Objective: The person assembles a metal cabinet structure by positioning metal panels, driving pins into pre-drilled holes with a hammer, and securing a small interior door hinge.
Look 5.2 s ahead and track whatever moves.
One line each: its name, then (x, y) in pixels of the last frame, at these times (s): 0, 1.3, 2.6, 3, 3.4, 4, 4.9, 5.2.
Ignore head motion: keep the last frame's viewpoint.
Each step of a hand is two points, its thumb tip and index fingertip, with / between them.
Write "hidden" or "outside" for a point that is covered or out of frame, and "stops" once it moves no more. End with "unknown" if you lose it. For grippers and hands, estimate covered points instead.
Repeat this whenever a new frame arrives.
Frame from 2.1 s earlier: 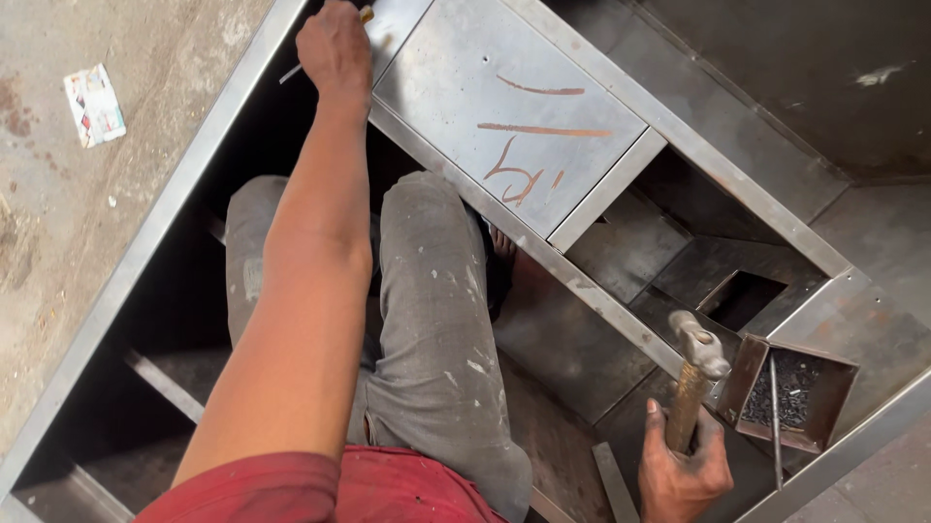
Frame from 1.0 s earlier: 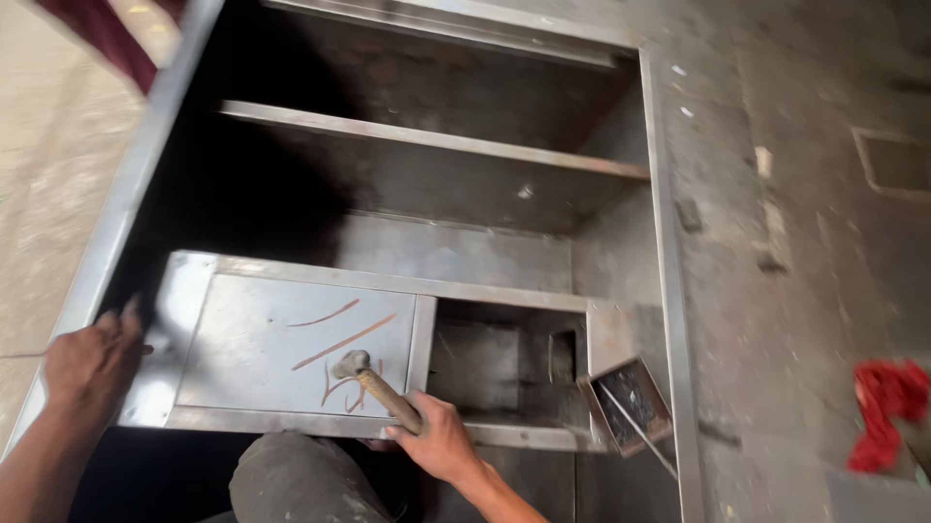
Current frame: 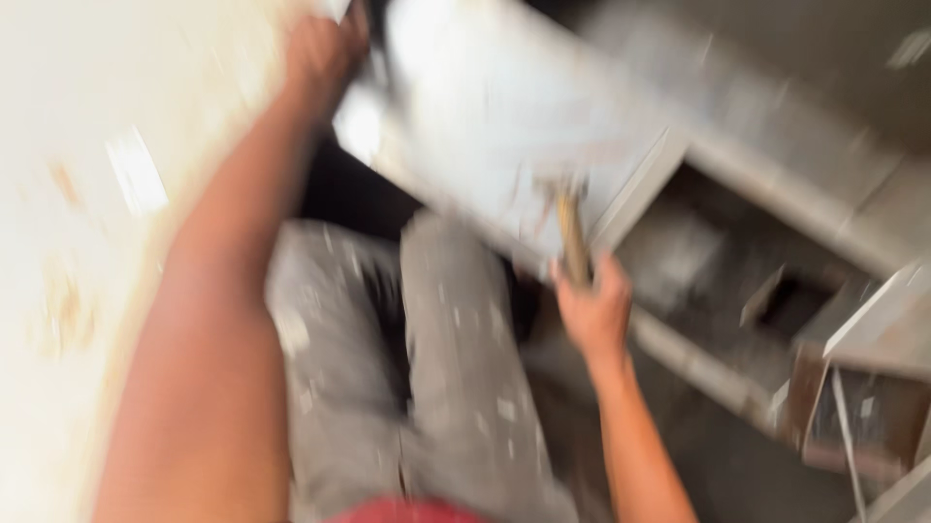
ball-peen hammer with wooden handle: (572, 232) hidden outside outside outside outside outside outside
yellow-handled screwdriver: hidden (119, 112) (164, 41) (151, 36) (148, 34) (148, 28) (149, 41) (158, 39)
left hand: (369, 47)/(362, 4) (197, 123)/(208, 138) (244, 65)/(260, 72) (236, 60)/(251, 69) (235, 58)/(248, 67) (236, 58)/(247, 66) (236, 61)/(249, 70) (242, 60)/(258, 76)

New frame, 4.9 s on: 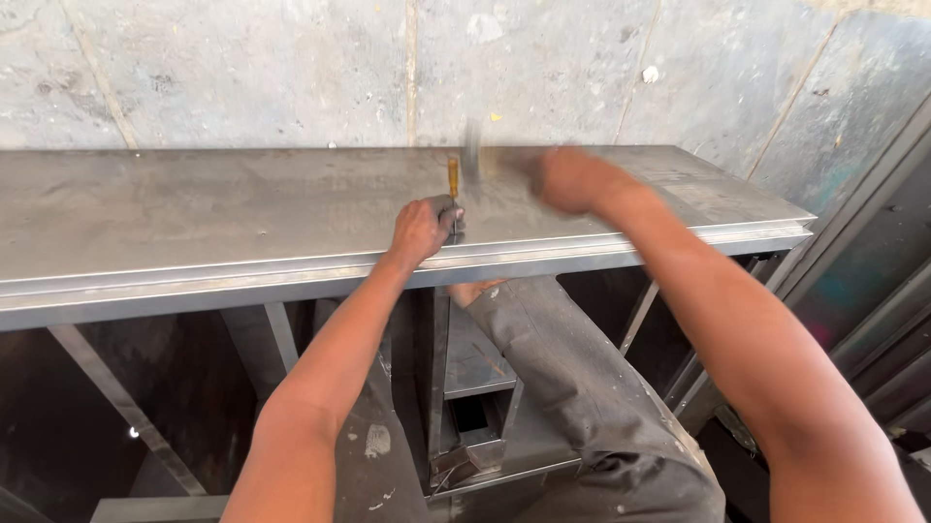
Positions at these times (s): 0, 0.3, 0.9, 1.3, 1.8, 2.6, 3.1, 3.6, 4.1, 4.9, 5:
ball-peen hammer with wooden handle: (521, 164) (570, 68) (564, 116) (736, 159) (520, 56) (484, 99) (484, 99) hidden hidden hidden hidden
yellow-handled screwdriver: (454, 195) (458, 193) (448, 210) (441, 203) (441, 203) (441, 203) (447, 240) (456, 216) (446, 221) (430, 229) (431, 211)
left hand: (462, 212)/(459, 216) (464, 211)/(457, 219) (453, 222)/(451, 222) (368, 241)/(364, 240) (341, 224)/(333, 219) (422, 308)/(411, 324) (439, 291)/(419, 316) (492, 278)/(457, 270) (481, 283)/(459, 279) (495, 270)/(463, 271) (509, 264)/(471, 261)
right hand: (547, 182)/(543, 161) (532, 150)/(522, 99) (550, 175)/(545, 105) (752, 231)/(771, 173) (542, 71)/(521, 49) (472, 200)/(460, 182) (448, 198)/(455, 206) (450, 187)/(455, 196) (464, 175)/(462, 182) (415, 206)/(426, 216) (417, 181)/(430, 194)

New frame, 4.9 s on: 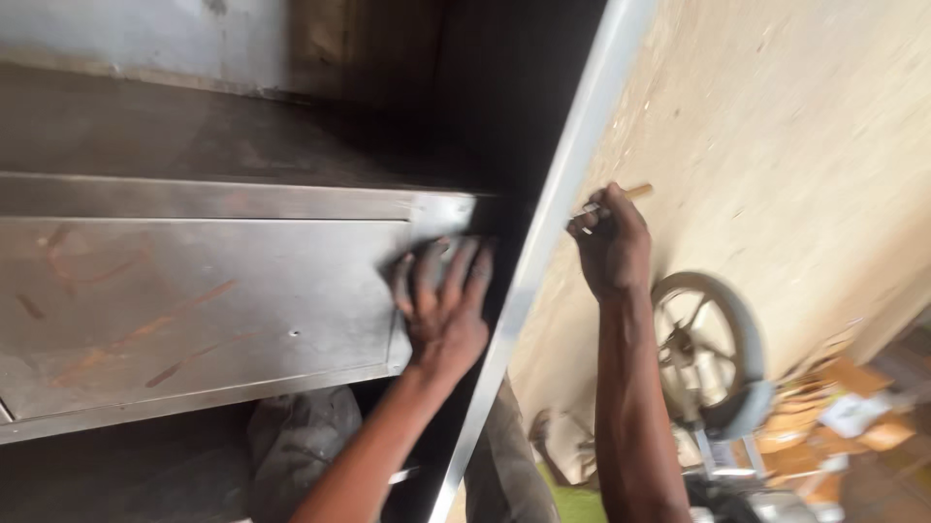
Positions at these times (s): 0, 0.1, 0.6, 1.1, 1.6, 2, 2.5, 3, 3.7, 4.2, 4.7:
ball-peen hammer with wooden handle: hidden hidden (492, 201) (515, 226) outside (776, 460) (598, 414) (620, 414) (654, 397) (679, 396) (642, 383)
yellow-handled screwdriver: (611, 202) (599, 196) (635, 294) (673, 399) (714, 512) (668, 493) (590, 348) (582, 348) (562, 352) (582, 354) (565, 349)
left hand: (457, 288)/(488, 244) (460, 305)/(481, 250) (459, 324)/(436, 304) (478, 332)/(450, 295) outside/(635, 508) (617, 496)/(611, 463) (557, 352)/(550, 334) (552, 360)/(537, 353) (535, 357)/(523, 349) (557, 362)/(545, 355) (543, 357)/(531, 348)
right hand: (617, 176)/(597, 190) (615, 174)/(595, 190) (492, 223)/(506, 216) (509, 249)/(517, 239) outside/(650, 486) (788, 504)/(778, 450) (614, 455)/(613, 437) (642, 459)/(643, 415) (654, 437)/(656, 398) (689, 425)/(702, 399) (631, 409)/(617, 413)

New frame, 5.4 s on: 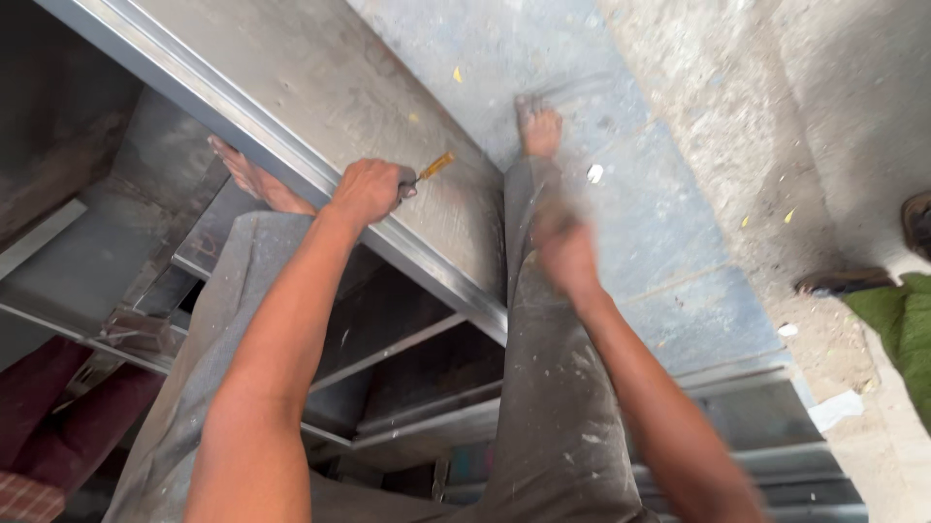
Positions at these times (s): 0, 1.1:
ball-peen hammer with wooden handle: (561, 174) (370, 115)
yellow-handled screwdriver: (422, 176) (409, 193)
left hand: (413, 189)/(404, 188) outside/(171, 479)
right hand: (529, 224)/(553, 167) (512, 193)/(504, 181)

